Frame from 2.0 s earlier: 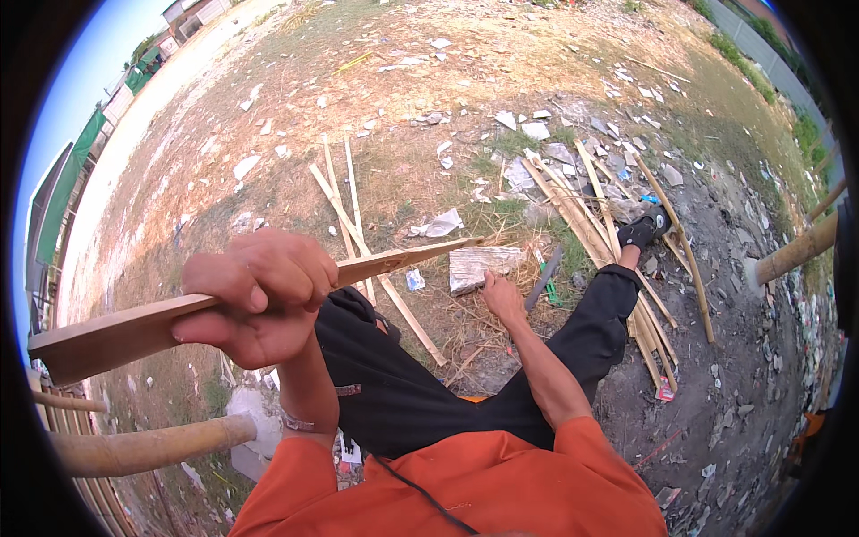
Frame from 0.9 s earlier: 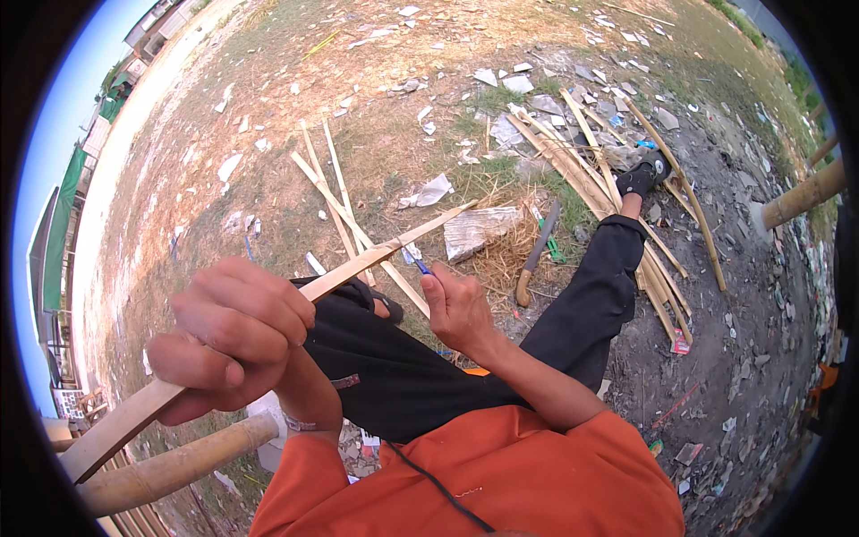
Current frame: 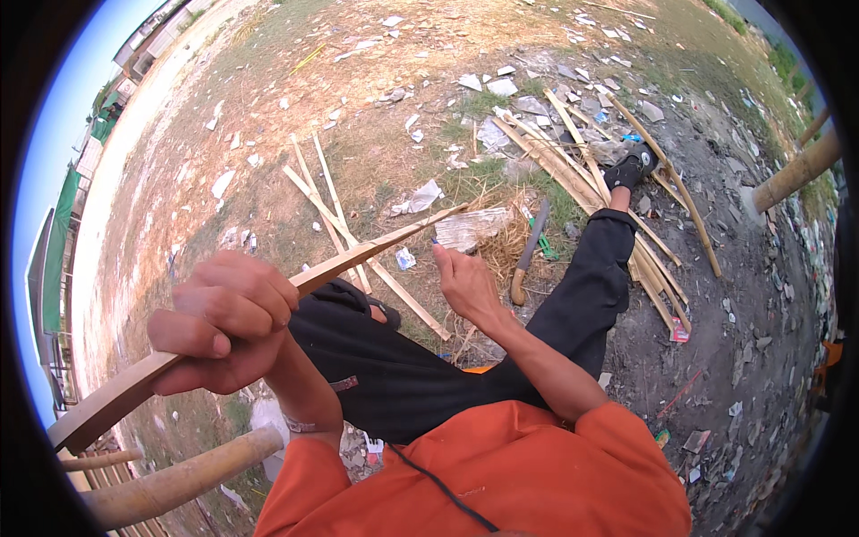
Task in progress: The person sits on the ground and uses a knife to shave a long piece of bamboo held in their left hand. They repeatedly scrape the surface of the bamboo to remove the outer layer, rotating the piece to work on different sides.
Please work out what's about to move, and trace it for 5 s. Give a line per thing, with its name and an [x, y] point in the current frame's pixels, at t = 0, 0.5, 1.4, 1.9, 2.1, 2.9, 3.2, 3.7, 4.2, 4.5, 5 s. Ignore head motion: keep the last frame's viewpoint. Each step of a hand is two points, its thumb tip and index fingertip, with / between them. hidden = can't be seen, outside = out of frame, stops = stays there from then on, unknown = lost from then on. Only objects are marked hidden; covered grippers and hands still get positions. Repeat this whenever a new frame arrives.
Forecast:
long split bamboo strip: [318, 275] [331, 261] [329, 260] [341, 276] [321, 268] [325, 274] [346, 277] [333, 278] [335, 274] [331, 269] [317, 270]
small blue-handled knife: [435, 243] [442, 231] [442, 235] [410, 274] [402, 260] [424, 258] [418, 264] [409, 259] [411, 256] [408, 242] [447, 252]
left hand: [165, 398]/[217, 341] [163, 396]/[214, 340] [170, 405]/[220, 350] [185, 428]/[242, 372] [167, 394]/[221, 339] [184, 417]/[237, 359] [193, 427]/[254, 372] [172, 401]/[228, 346] [168, 397]/[228, 340] [162, 379]/[215, 324] [157, 362]/[209, 312]
right hand: [435, 251]/[444, 270] [441, 241]/[449, 255] [446, 245]/[452, 269] [412, 282]/[424, 300] [405, 272]/[418, 287] [427, 272]/[431, 293] [421, 276]/[427, 296] [415, 263]/[425, 286] [418, 260]/[426, 284] [418, 254]/[427, 276] [453, 260]/[460, 280]

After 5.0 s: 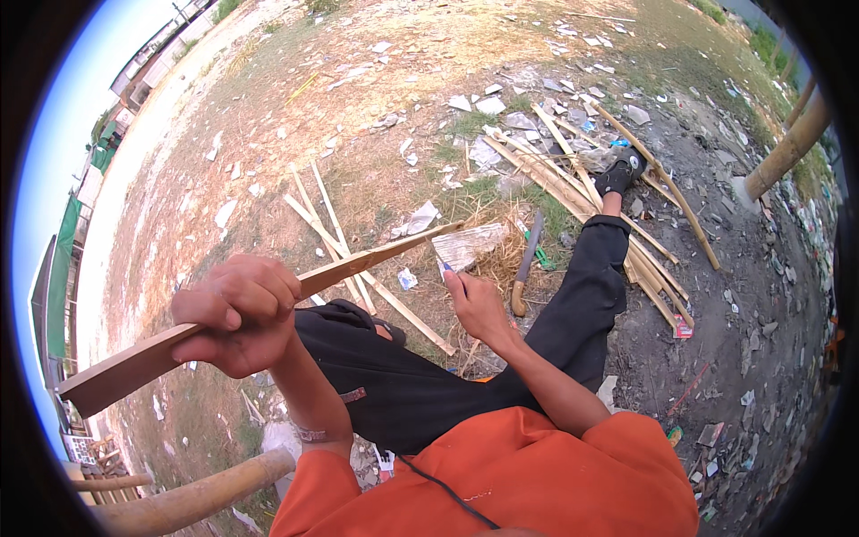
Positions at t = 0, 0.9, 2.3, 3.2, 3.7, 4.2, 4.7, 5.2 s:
long split bamboo strip: [322, 277] [311, 268] [335, 277] [318, 271] [332, 274] [370, 283] [302, 274] [294, 273]
small blue-handled knife: [444, 266] [434, 264] [434, 256] [489, 250] [424, 267] [431, 274] [424, 271] [427, 260]
left hand: [179, 359]/[228, 314] [175, 358]/[224, 315] [193, 383]/[245, 332] [180, 379]/[227, 328] [192, 400]/[248, 352] [227, 426]/[292, 376] [188, 377]/[243, 335] [192, 372]/[251, 327]
right hand: [449, 273]/[459, 292] [445, 287]/[442, 276] [441, 271]/[450, 266] [490, 258]/[496, 260] [431, 290]/[438, 285] [438, 287]/[446, 284] [430, 281]/[435, 278] [432, 277]/[438, 274]

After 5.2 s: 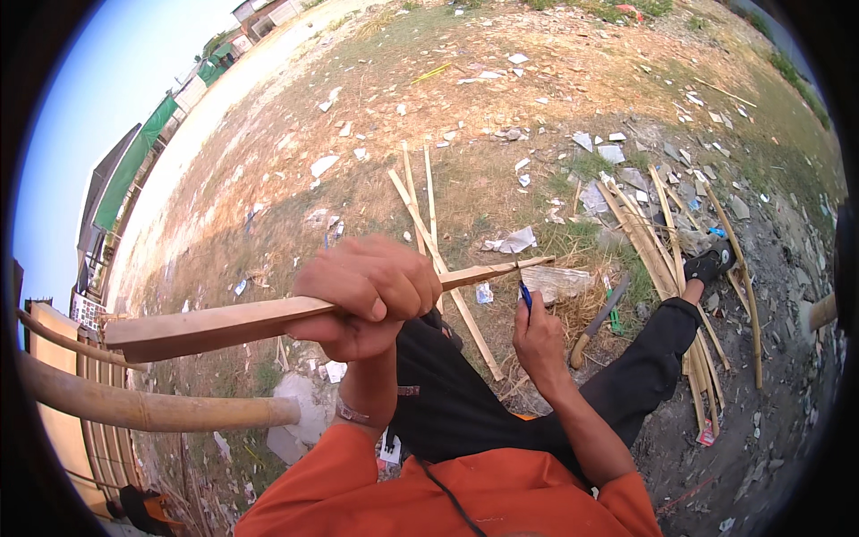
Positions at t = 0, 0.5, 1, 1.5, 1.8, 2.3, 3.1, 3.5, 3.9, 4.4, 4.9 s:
small blue-handled knife: [523, 289] [525, 291] [538, 282] [528, 293] [539, 283] [526, 285] [537, 283] [542, 278] [523, 284] [551, 275] [549, 289]
left hand: [290, 340]/[377, 314] [284, 323]/[362, 293] [292, 342]/[384, 311] [299, 340]/[381, 307] [292, 329]/[375, 296] [287, 326]/[367, 295] [276, 310]/[352, 284] [266, 304]/[341, 276] [260, 325]/[335, 297] [263, 327]/[347, 296] [277, 370]/[348, 335]
right hand: [522, 306]/[528, 306] [521, 304]/[527, 305] [534, 301]/[536, 300] [524, 310]/[530, 311] [535, 301]/[539, 304] [527, 299]/[531, 302] [533, 297]/[540, 300] [538, 293]/[545, 296] [525, 296]/[533, 298] [544, 284]/[550, 287] [547, 307]/[551, 310]

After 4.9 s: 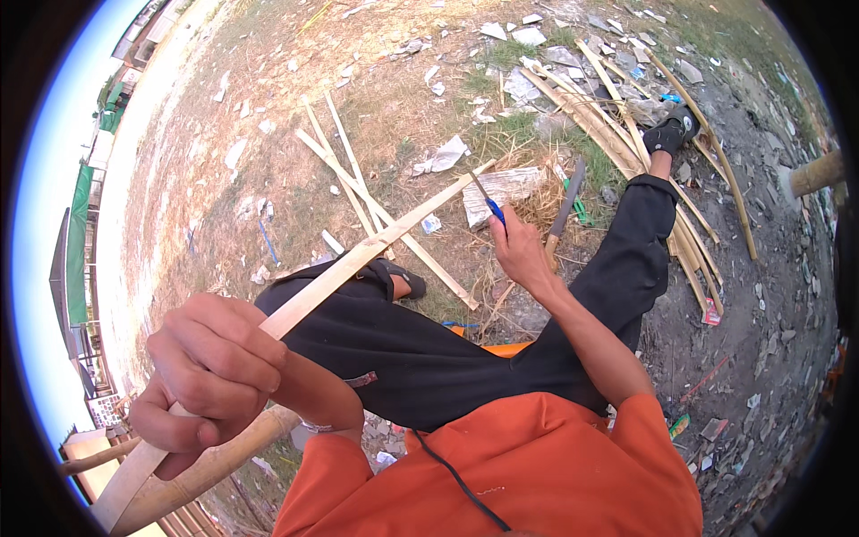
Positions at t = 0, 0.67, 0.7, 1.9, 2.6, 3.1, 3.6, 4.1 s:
long split bamboo strip: [315, 291] [356, 311] [356, 312] [383, 316] [364, 291] [339, 290] [331, 311] [343, 321]
small blue-handled knife: [493, 205] [452, 252] [456, 240] [486, 212] [513, 203] [444, 244] [440, 226] [458, 210]
left hand: [174, 482]/[202, 430] [222, 526]/[254, 470] [225, 528]/[256, 471] outside/[277, 490] [200, 525]/[245, 472] [173, 496]/[205, 435] [171, 470]/[187, 396] [178, 479]/[196, 405]
right hand: [496, 227]/[502, 228] [460, 272]/[470, 270] [462, 269]/[472, 265] [485, 230]/[494, 229] [514, 210]/[521, 210] [446, 263]/[456, 259] [447, 245]/[459, 240] [463, 228]/[476, 226]

